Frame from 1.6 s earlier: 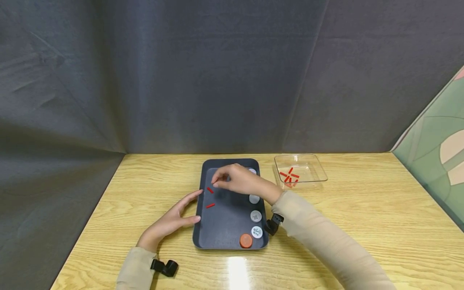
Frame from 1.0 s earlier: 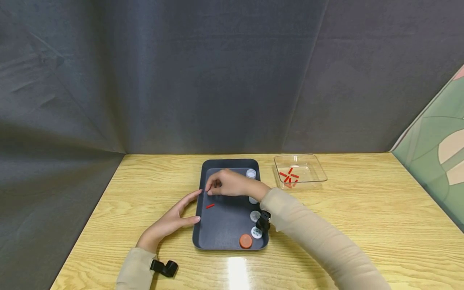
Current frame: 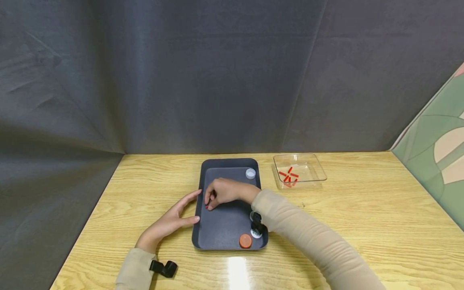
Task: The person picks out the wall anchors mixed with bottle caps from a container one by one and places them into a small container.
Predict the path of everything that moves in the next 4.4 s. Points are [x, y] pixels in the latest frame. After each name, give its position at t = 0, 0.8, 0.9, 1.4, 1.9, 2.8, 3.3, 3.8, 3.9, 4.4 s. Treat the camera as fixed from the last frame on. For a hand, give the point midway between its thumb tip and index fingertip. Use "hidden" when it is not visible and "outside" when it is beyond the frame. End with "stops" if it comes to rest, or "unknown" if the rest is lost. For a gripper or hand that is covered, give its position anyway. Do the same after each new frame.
small red wall anchor: [208, 206] [209, 204] [210, 203] [212, 198] [220, 200] [239, 189] [255, 181] [269, 176] [272, 176] [281, 175]
right hand: [212, 208] [213, 205] [213, 205] [216, 200] [224, 201] [244, 191] [260, 183] [275, 178] [277, 178] [286, 177]

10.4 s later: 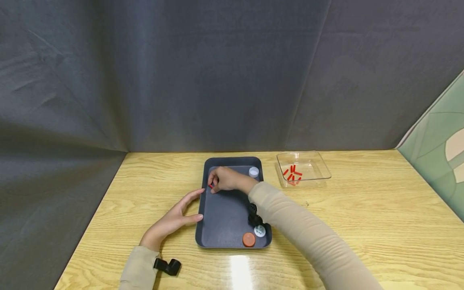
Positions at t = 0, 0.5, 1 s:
right hand: [216, 190] [220, 192] [225, 185]

